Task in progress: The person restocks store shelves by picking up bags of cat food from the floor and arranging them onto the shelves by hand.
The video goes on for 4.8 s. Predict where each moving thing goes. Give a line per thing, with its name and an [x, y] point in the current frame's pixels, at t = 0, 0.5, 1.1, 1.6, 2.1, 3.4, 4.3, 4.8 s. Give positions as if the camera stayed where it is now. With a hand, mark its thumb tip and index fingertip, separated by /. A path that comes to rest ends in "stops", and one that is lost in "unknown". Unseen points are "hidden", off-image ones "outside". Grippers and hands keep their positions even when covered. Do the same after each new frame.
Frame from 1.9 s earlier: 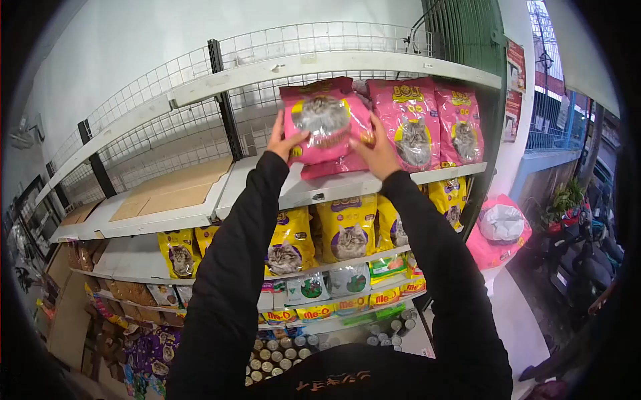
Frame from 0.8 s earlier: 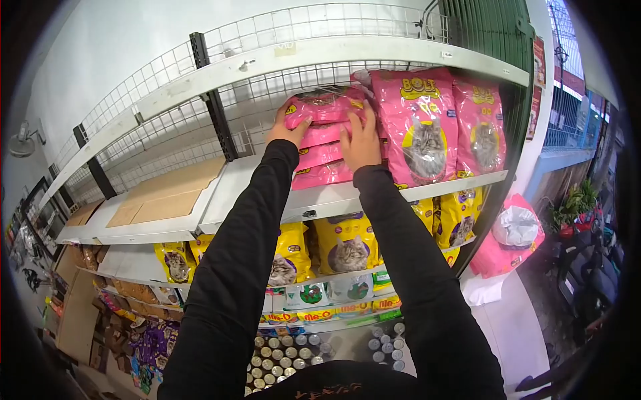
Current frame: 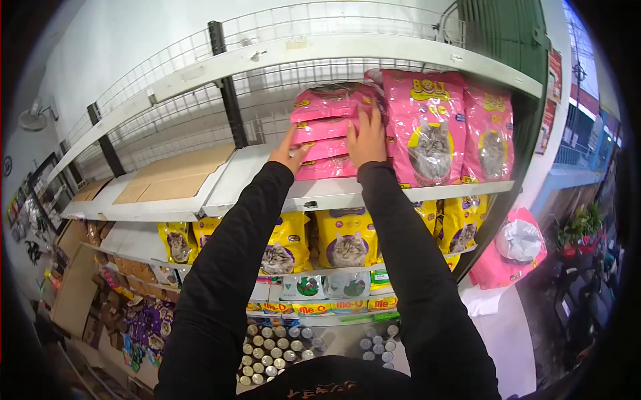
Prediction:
pink Bolt cat food bag: hidden [207, 339] [207, 339] [207, 339] [207, 339] [205, 340] [196, 340] [161, 286]
left hand: [304, 146]/[289, 122] [200, 215]/[201, 204] [153, 291]/[157, 287] [180, 333]/[182, 332] [170, 353]/[172, 351] [197, 348]/[197, 335] [192, 348]/[191, 341] [138, 292]/[136, 276]
right hand: [352, 125]/[362, 107] [298, 168]/[301, 158] [198, 289]/[198, 284] [208, 321]/[209, 319] [192, 358]/[196, 358] [201, 340]/[207, 341] [191, 339]/[201, 338] [160, 291]/[164, 287]

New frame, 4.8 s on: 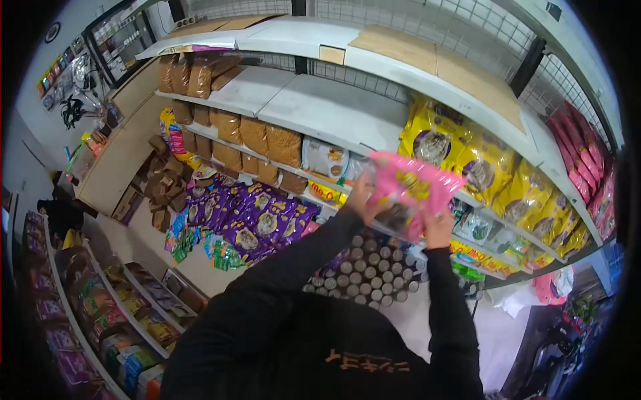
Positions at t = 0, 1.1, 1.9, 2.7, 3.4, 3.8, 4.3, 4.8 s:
pink Bolt cat food bag: [409, 196] [561, 185] [587, 186] [598, 131] [589, 125] [591, 126] stops
left hand: [390, 202]/[373, 172] [556, 221]/[561, 173] [590, 229]/[597, 191] [612, 149]/[608, 131] [600, 138]/[593, 118] [591, 142]/[585, 128] [547, 154]/[541, 147] [478, 172]/[474, 166]
right hand: [425, 207]/[430, 203] [570, 231]/[569, 217] [600, 215]/[596, 207] unknown

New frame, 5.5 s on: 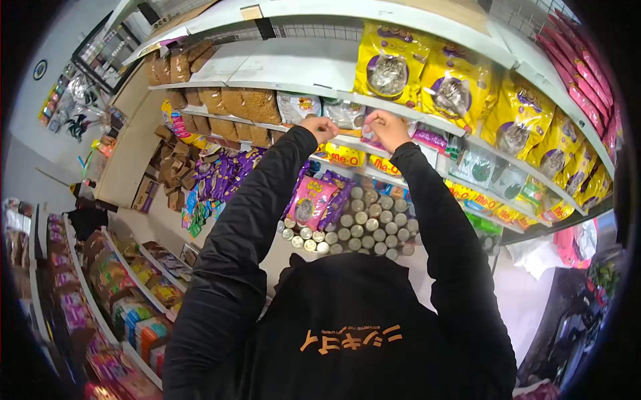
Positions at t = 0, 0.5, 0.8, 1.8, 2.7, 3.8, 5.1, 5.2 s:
pink Bolt cat food bag: [311, 202] [311, 202] [311, 202] [311, 198] [312, 174] [580, 114] hidden hidden
left hand: [336, 131]/[337, 130] [287, 154]/[287, 150] [293, 201]/[291, 198] [312, 209]/[310, 198] [304, 188]/[300, 186] [562, 114]/[545, 74] [599, 107]/[593, 75] [597, 105]/[589, 73]
right hand: [371, 122]/[368, 121] [313, 155]/[316, 147] [323, 191]/[326, 184] [317, 203]/[326, 204] [311, 176]/[314, 168] [583, 170]/[590, 143] unknown

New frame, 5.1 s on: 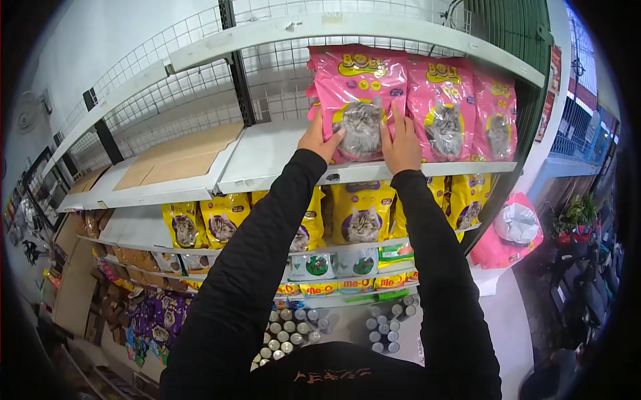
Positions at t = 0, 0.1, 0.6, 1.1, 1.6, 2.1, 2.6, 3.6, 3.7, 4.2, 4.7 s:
left hand: [345, 135]/[322, 107] [343, 135]/[319, 109] [315, 157]/[299, 132] [167, 213]/[169, 204] [147, 258]/[150, 254] [149, 283]/[151, 280] [154, 298]/[157, 296] [198, 347]/[200, 343] [207, 344]/[209, 337] [213, 335]/[212, 323] [214, 334]/[215, 324]
right hand: [384, 128]/[395, 105] [383, 128]/[394, 106] [383, 128]/[393, 106] [307, 169]/[314, 157] [194, 260]/[191, 253] [174, 278]/[174, 271] [172, 299]/[173, 292] [213, 345]/[218, 336] [221, 347]/[221, 340] [228, 343]/[231, 336] [216, 334]/[229, 331]

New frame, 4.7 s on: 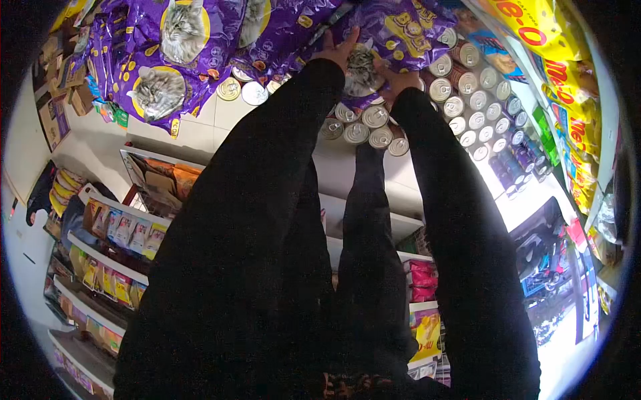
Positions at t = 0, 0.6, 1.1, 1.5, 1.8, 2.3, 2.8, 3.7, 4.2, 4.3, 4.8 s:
purple Bolt cat food bag: [379, 52] [381, 47] [382, 122] hidden hidden hidden hidden hidden hidden hidden hidden
left hand: [348, 64]/[356, 33] [347, 74]/[344, 31] [355, 126]/[359, 95] unknown
right hand: [367, 74]/[394, 65] [378, 75]/[394, 58] [419, 175]/[425, 156] unknown

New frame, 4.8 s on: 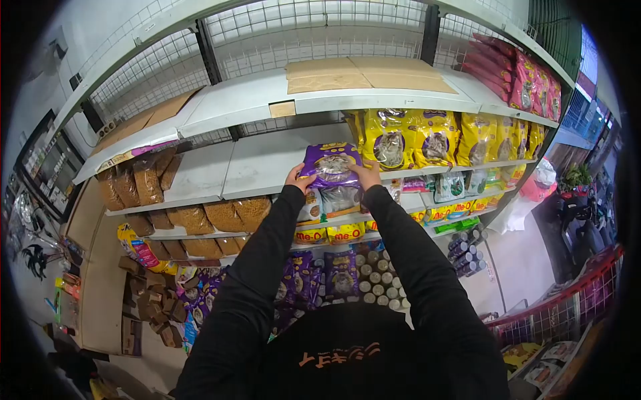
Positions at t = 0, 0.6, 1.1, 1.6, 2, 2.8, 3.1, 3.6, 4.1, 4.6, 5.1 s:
purple Bolt cat food bag: [333, 166] [328, 155] [330, 148] [331, 146] [332, 145] stops
left hand: [315, 176]/[306, 162] [319, 171]/[310, 159] [319, 169]/[310, 153] [319, 168]/[306, 152] [316, 163]/[302, 155] [315, 170]/[311, 157] [314, 170]/[311, 157] [312, 172]/[308, 160] [317, 185]/[308, 172] [317, 194]/[309, 170] [307, 205]/[306, 177]
right hand: [346, 165]/[360, 159] [336, 167]/[342, 152] [336, 161]/[341, 144] [339, 162]/[342, 153] [340, 164]/[344, 155] [339, 164]/[343, 150] [338, 163]/[342, 150] [338, 165]/[342, 156] [341, 167]/[344, 159] [338, 166]/[341, 156] [328, 175]/[337, 172]

